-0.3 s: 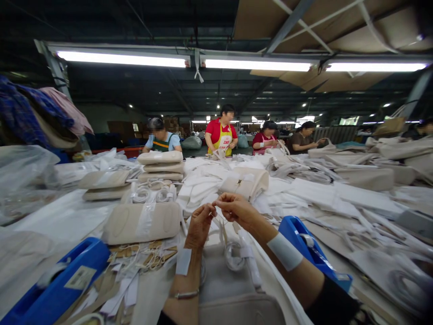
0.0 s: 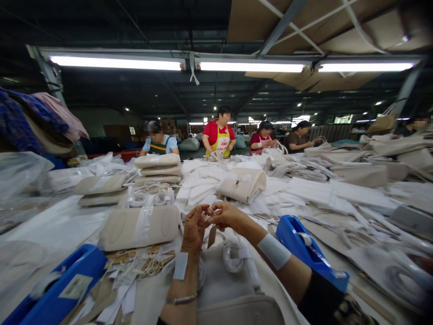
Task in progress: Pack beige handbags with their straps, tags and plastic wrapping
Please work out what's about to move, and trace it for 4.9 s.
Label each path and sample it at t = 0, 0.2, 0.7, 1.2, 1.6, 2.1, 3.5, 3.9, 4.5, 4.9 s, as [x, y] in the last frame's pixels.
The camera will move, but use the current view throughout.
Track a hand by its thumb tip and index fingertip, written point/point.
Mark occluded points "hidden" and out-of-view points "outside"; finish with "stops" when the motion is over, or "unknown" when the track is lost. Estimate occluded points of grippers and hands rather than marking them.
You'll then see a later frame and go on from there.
brown hang tag with string: [212, 236] [217, 232] [213, 222] [237, 220] hidden hidden hidden hidden hidden hidden
left hand: [201, 206]/[207, 207] [201, 207]/[207, 206] [193, 205]/[198, 205] [207, 207]/[208, 210] [217, 236]/[219, 240] [210, 238]/[210, 235] [102, 299]/[101, 294] [182, 232]/[181, 233] [217, 219]/[214, 225] [209, 217]/[210, 221]
right hand: [209, 222]/[212, 215] [207, 225]/[211, 216] [214, 227]/[212, 219] [221, 203]/[221, 208] [222, 216]/[224, 217] [216, 235]/[219, 239] unknown

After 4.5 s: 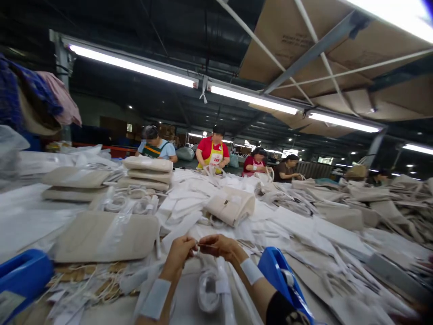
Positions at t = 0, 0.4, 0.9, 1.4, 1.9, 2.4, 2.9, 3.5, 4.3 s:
brown hang tag with string: hidden hidden [192, 247] [193, 247] [195, 247] [206, 236] [211, 227] [207, 229] hidden
left hand: [199, 242]/[195, 248] [191, 238]/[191, 243] [188, 239]/[191, 240] [190, 240]/[195, 241] [192, 238]/[192, 241] [198, 247]/[203, 248] [201, 256]/[205, 256] [199, 254]/[200, 256] [197, 249]/[198, 252]
right hand: [200, 245]/[200, 244] [199, 243]/[201, 250] [194, 248]/[200, 250] [192, 246]/[198, 250] [193, 245]/[197, 245] [204, 237]/[205, 242] [208, 226]/[207, 230] [204, 230]/[204, 235] [211, 239]/[212, 238]

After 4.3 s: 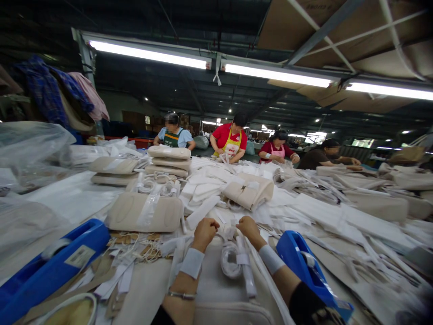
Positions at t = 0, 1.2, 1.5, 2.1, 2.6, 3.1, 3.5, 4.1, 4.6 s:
translucent plastic wrapping strip: hidden hidden hidden [267, 263] [273, 258] [234, 300] [247, 305] [211, 249] [233, 266]
beige handbag with coiled straps: [230, 313] outside outside outside outside outside stops
left hand: [218, 226]/[219, 228] [215, 247]/[221, 245] [215, 247]/[221, 244] [215, 248]/[221, 246] [216, 243]/[222, 240] [218, 238]/[225, 229] [225, 242]/[232, 232] [203, 231]/[211, 218] [214, 240]/[223, 227]
right hand: [232, 218]/[232, 217] [199, 319]/[195, 307] [248, 262]/[242, 265] [259, 230]/[264, 229] [257, 214]/[258, 218] [236, 310]/[220, 281] outside [207, 271]/[216, 224] [235, 283]/[227, 245]

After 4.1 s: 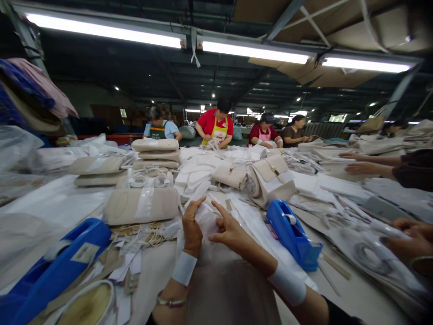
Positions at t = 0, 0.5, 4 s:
translucent plastic wrapping strip: [210, 224] [230, 233] hidden
left hand: [200, 211]/[206, 199] [211, 217]/[218, 205] [202, 216]/[207, 212]
right hand: [208, 240]/[211, 204] [232, 242]/[222, 218] unknown

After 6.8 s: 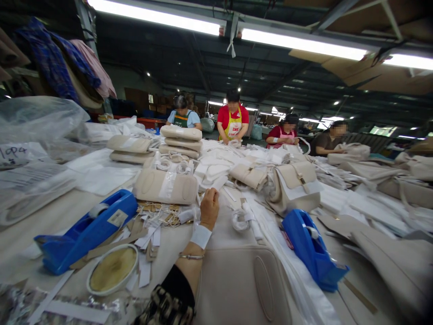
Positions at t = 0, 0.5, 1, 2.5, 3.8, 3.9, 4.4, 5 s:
translucent plastic wrapping strip: hidden hidden hidden [223, 253] [227, 258] [227, 262] [228, 258] [227, 319]
left hand: [216, 194]/[219, 197] [217, 196]/[219, 196] [213, 195]/[214, 192] [230, 218]/[230, 216] [229, 211]/[228, 212] [224, 212]/[230, 212] [222, 289]/[240, 275] [229, 316]/[241, 284]

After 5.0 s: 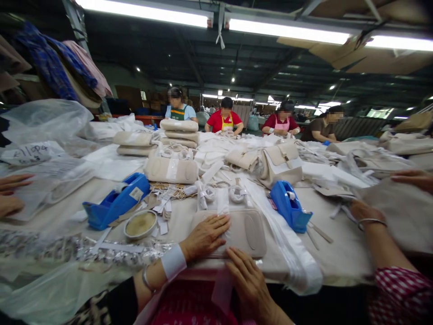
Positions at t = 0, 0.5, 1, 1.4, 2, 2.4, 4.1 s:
translucent plastic wrapping strip: [223, 244] [225, 264] [222, 229] [220, 219] [222, 216] [222, 211] [225, 216]
left hand: [224, 243]/[232, 225] [227, 248]/[232, 226] [224, 242]/[231, 226] [214, 230]/[217, 204] [221, 239]/[223, 208] [225, 242]/[230, 227] [222, 238]/[228, 226]
right hand: [238, 275]/[225, 267] [231, 300]/[222, 302] [229, 241]/[220, 246] [225, 214]/[224, 218] [225, 213]/[224, 217] [226, 212]/[225, 213] [316, 206]/[318, 204]

